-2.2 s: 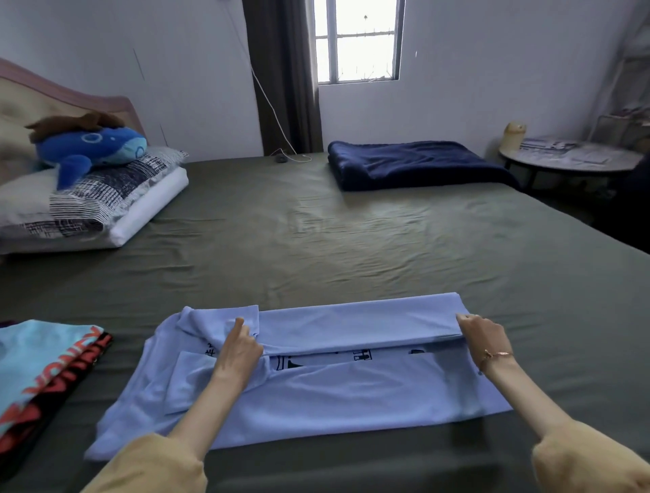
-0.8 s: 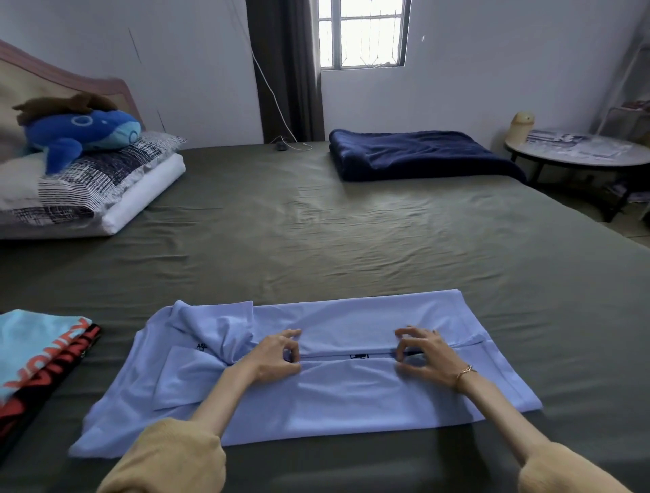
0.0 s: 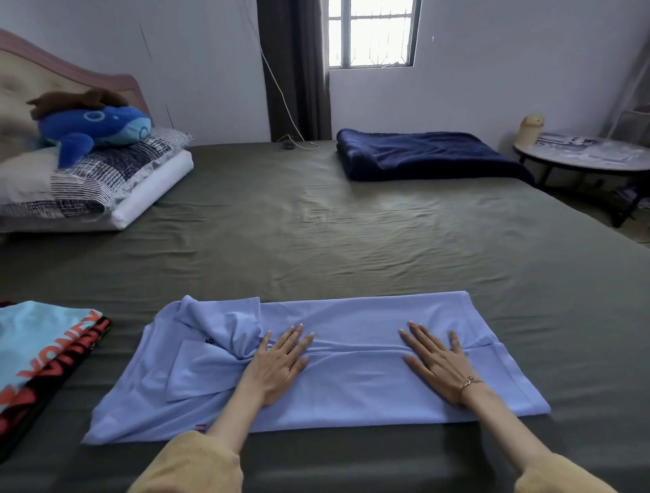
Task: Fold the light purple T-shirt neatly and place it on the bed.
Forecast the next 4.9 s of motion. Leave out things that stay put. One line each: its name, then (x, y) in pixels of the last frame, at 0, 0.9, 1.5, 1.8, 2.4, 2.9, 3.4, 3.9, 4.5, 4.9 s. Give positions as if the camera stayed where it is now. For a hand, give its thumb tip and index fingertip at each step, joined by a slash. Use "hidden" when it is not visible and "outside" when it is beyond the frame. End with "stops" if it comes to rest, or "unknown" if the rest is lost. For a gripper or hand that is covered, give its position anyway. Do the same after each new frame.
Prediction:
light purple T-shirt: (320, 366) (321, 355) (309, 358) (299, 354) (309, 357) (309, 354) (302, 361) (300, 364) (309, 366) (316, 366)
left hand: (305, 360)/(313, 325) (198, 349)/(202, 347) (190, 342)/(192, 332) (175, 309)/(191, 322) (176, 335)/(181, 338) (161, 322)/(167, 333) (177, 337)/(180, 338) (195, 349)/(189, 331) (184, 356)/(181, 343) (203, 336)/(201, 318)
right hand: (421, 357)/(409, 318) (240, 316)/(261, 320) (220, 279)/(224, 284) (191, 317)/(208, 316) (189, 384)/(191, 376) (215, 390)/(217, 382) (217, 320)/(233, 319) (231, 328)/(248, 325) (254, 329)/(268, 320) (289, 327)/(294, 322)

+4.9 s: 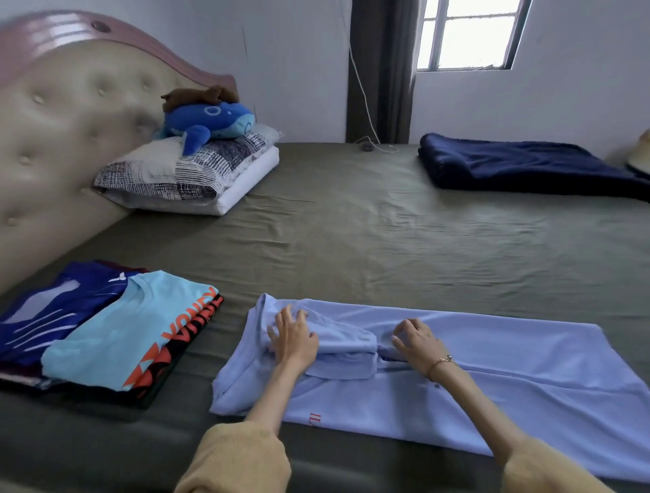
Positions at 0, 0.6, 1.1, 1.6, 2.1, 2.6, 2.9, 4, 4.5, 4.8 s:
light purple T-shirt: (421, 378) (415, 376) (428, 376) (400, 374) (358, 368) (335, 361) (334, 360) (349, 369) (398, 380) (377, 377)
left hand: (309, 326)/(305, 309) (458, 360)/(463, 357) (515, 372)/(512, 371) (466, 345)/(475, 345) (353, 314)/(367, 323) (278, 304)/(287, 313) (260, 327)/(258, 335) (395, 358)/(383, 333) (416, 359)/(420, 352) (361, 337)/(379, 344)
right hand: (393, 333)/(395, 328) (597, 381)/(605, 379) (622, 374)/(641, 383) (552, 337)/(553, 343) (360, 332)/(355, 324) (263, 323)/(270, 304) (282, 330)/(285, 314) (435, 348)/(442, 355) (473, 335)/(474, 341) (398, 323)/(404, 320)

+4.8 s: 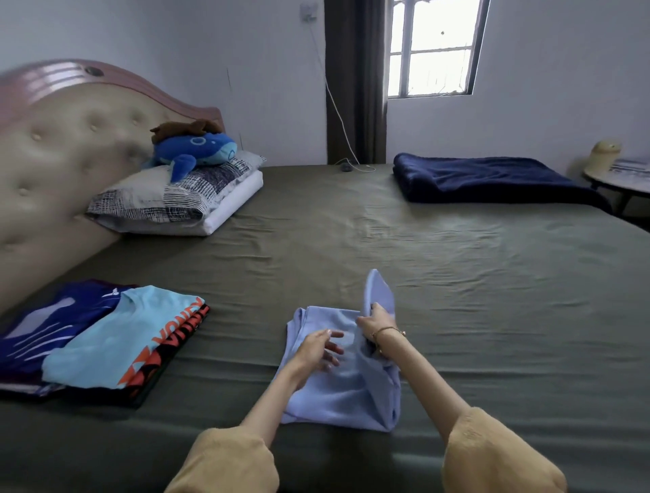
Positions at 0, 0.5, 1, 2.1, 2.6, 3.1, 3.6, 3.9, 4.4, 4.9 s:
light purple T-shirt: (343, 366) (322, 367) (327, 368) (340, 354) (344, 352) (297, 368) (250, 358) (176, 310) (126, 331) (137, 328)
left hand: (328, 331)/(345, 337) (295, 331)/(306, 345) (301, 332)/(291, 343) (283, 372)/(301, 367) (334, 335)/(325, 344) (269, 379)/(257, 387) (203, 361)/(208, 364) (110, 305)/(116, 312) (55, 339)/(53, 344) (63, 345)/(32, 355)
right hand: (360, 317)/(365, 314) (291, 337)/(299, 346) (353, 330)/(369, 337) (395, 389)/(381, 390) (361, 335)/(370, 349) (338, 329)/(342, 335) (284, 308)/(281, 305) (218, 267)/(214, 269) (169, 287)/(168, 283) (180, 300)/(200, 301)

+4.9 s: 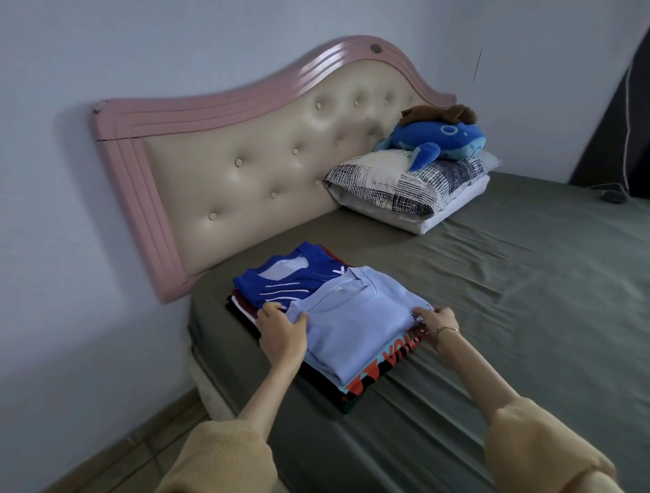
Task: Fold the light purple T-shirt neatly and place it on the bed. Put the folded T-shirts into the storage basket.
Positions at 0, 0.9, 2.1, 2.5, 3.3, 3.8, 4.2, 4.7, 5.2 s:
light purple T-shirt: (357, 320) (350, 336) (208, 252) outside hidden hidden hidden hidden hidden
turquoise-topped Yonex T-shirt stack: (374, 371) (385, 374) (242, 305) outside hidden hidden hidden hidden hidden
left hand: (303, 310)/(281, 306) (307, 326)/(311, 355) (100, 223)/(114, 246) outside unknown
right hand: (402, 309)/(416, 316) (364, 274)/(383, 304) (227, 170)/(270, 236) outside/(10, 206) unknown

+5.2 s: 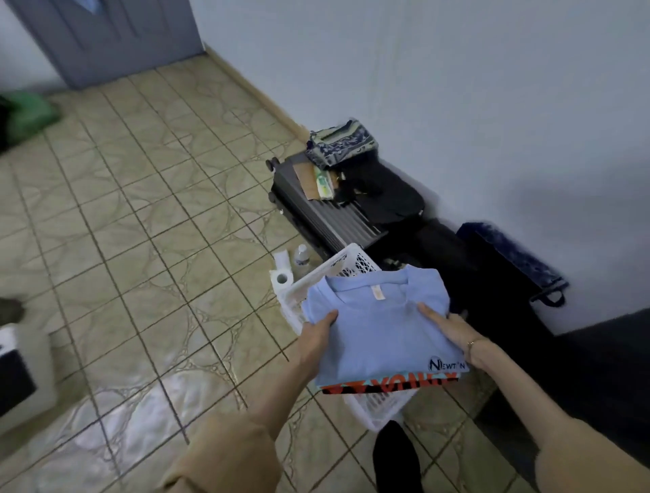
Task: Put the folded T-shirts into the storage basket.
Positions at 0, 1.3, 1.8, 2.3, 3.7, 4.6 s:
light purple T-shirt: (382, 327) (341, 298) stops
turquoise-topped Yonex T-shirt stack: (389, 384) (358, 323) stops
left hand: (336, 306)/(332, 318) (320, 303)/(305, 313) (324, 285)/(334, 285) outside unknown
right hand: (415, 296)/(423, 321) (360, 274)/(364, 278) (353, 258)/(363, 270) outside unknown

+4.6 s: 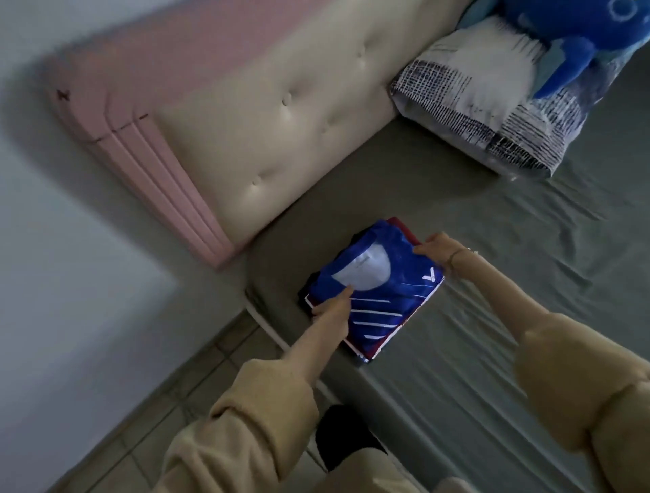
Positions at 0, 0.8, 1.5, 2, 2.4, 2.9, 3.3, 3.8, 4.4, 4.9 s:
royal-blue-topped T-shirt stack: (374, 288) (375, 287) (244, 325) outside hidden hidden hidden hidden hidden hidden
left hand: (359, 277)/(341, 304) (342, 275)/(334, 297) (140, 329)/(183, 349) outside unknown
right hand: (408, 252)/(424, 252) (384, 247)/(395, 259) (245, 267)/(279, 274) outside unknown

